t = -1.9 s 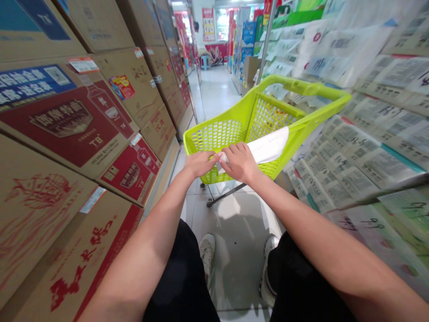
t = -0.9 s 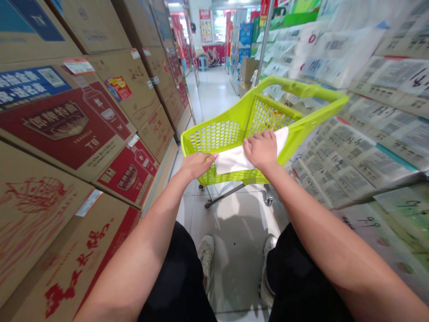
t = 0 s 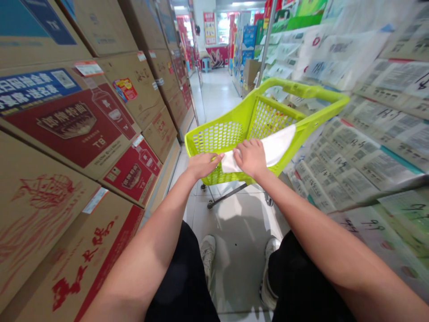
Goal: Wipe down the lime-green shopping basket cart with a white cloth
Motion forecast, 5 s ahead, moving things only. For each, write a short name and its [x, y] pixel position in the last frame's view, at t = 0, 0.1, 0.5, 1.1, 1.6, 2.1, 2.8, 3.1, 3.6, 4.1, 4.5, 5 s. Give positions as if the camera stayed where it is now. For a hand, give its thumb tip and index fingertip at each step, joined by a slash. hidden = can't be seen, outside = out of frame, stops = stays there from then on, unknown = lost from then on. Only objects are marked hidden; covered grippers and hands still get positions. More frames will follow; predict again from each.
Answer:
white cloth: [263, 149] [256, 152] [279, 142] [278, 145] [248, 155] [273, 147] [253, 156] [277, 150] [250, 157] [283, 150] [251, 157] [278, 148]
left hand: [223, 154]/[218, 160] [221, 153]/[216, 161] [217, 153]/[212, 160] [216, 155]/[211, 160] [217, 148]/[214, 155] [219, 152]/[214, 161] [212, 151]/[214, 155] [217, 153]/[216, 160] [219, 168]/[213, 166] [211, 172]/[213, 168] [214, 172]/[218, 164] [211, 170]/[211, 166]
right hand: [236, 150]/[238, 151] [229, 154]/[232, 154] [262, 137]/[261, 139] [257, 146]/[262, 143] [228, 157]/[232, 154] [250, 148]/[259, 145] [233, 155]/[248, 153] [254, 150]/[265, 149] [229, 158]/[243, 156] [260, 150]/[269, 148] [231, 159]/[238, 156] [255, 149]/[262, 147]

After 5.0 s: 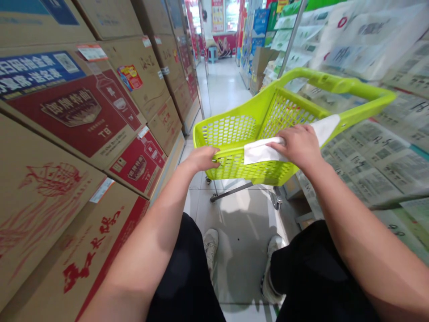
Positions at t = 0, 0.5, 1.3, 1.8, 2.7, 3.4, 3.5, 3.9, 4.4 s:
white cloth: [292, 143] [257, 153] [281, 153] [272, 151] [257, 151] [262, 151] [253, 152] [290, 142] [254, 152]
right hand: [266, 143]/[273, 142] [236, 152]/[243, 149] [260, 149]/[267, 149] [257, 148]/[261, 147] [246, 148]/[249, 146] [249, 149]/[253, 147] [241, 150]/[245, 149] [277, 140]/[275, 136] [240, 150]/[243, 148]

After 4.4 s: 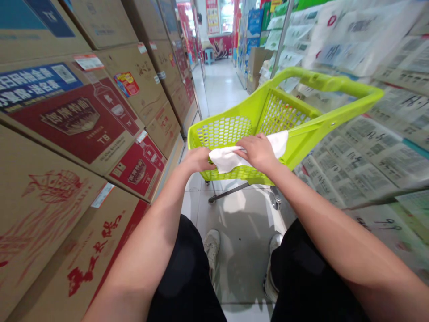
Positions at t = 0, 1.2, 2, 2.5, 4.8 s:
lime-green shopping basket cart: [263, 126] hidden [264, 126] [254, 124] [227, 128]
white cloth: [249, 152] [247, 154] [270, 149] [252, 152] [250, 158]
right hand: [235, 151]/[239, 148] [236, 148]/[242, 150] [246, 153]/[254, 147] [239, 157]/[244, 153] [240, 166]/[244, 165]

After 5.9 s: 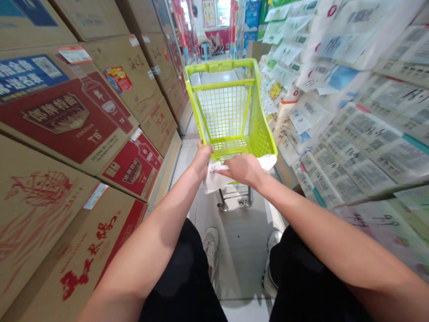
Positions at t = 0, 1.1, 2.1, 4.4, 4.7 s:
lime-green shopping basket cart: [228, 123] [228, 122] [229, 122] [238, 124] [237, 123]
white cloth: [237, 170] [228, 171] [229, 167] [243, 174] [263, 167]
left hand: [216, 150]/[209, 139] [209, 147]/[208, 136] [204, 146]/[205, 133] [226, 157]/[218, 143] [238, 152]/[230, 146]
right hand: [216, 170]/[231, 169] [209, 170]/[219, 167] [222, 168]/[231, 166] [225, 174]/[231, 173] [249, 172]/[256, 170]

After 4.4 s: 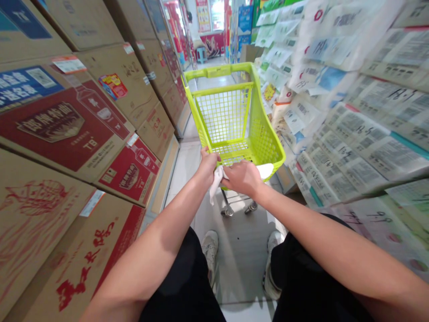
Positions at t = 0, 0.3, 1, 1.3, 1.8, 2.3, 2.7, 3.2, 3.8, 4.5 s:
lime-green shopping basket cart: [231, 127] [230, 127] [223, 129] [219, 129] [215, 130] [216, 130] [215, 131] [214, 131] [214, 135] [212, 133]
white cloth: [238, 176] [257, 169] [259, 160] [248, 155] [250, 150] [254, 157] [249, 155] [252, 157] [262, 153] [264, 149]
left hand: [221, 160]/[212, 147] [231, 155]/[224, 149] [248, 156]/[248, 147] [226, 146]/[225, 137] [217, 139]/[219, 136] [226, 147]/[230, 145] [213, 140]/[217, 133] [200, 136]/[197, 140] [213, 138]/[212, 142] [205, 135]/[205, 132]
right hand: [220, 177]/[226, 175] [244, 174]/[251, 172] [254, 157]/[255, 138] [254, 154]/[257, 139] [260, 145]/[254, 143] [255, 153]/[257, 151] [246, 152]/[244, 137] [239, 145]/[249, 152] [257, 138]/[262, 145] [265, 139]/[269, 146]

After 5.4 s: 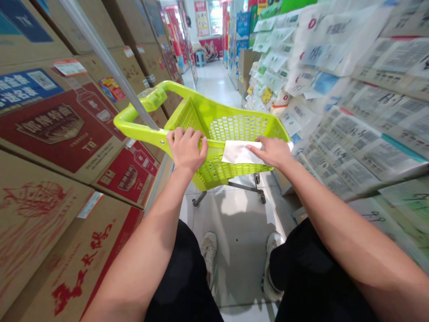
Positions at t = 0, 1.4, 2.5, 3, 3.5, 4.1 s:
white cloth: [253, 152] [245, 153] [244, 151] [260, 152] [255, 151] [247, 151]
left hand: [206, 138]/[204, 140] [211, 141]/[211, 143] [213, 140]/[213, 143] [210, 139]/[210, 139] [209, 141]/[205, 139] [216, 141]/[213, 142]
right hand: [247, 147]/[258, 143] [220, 146]/[233, 147] [229, 136]/[237, 145] [246, 137]/[250, 144] [241, 139]/[250, 146] [220, 140]/[222, 148]

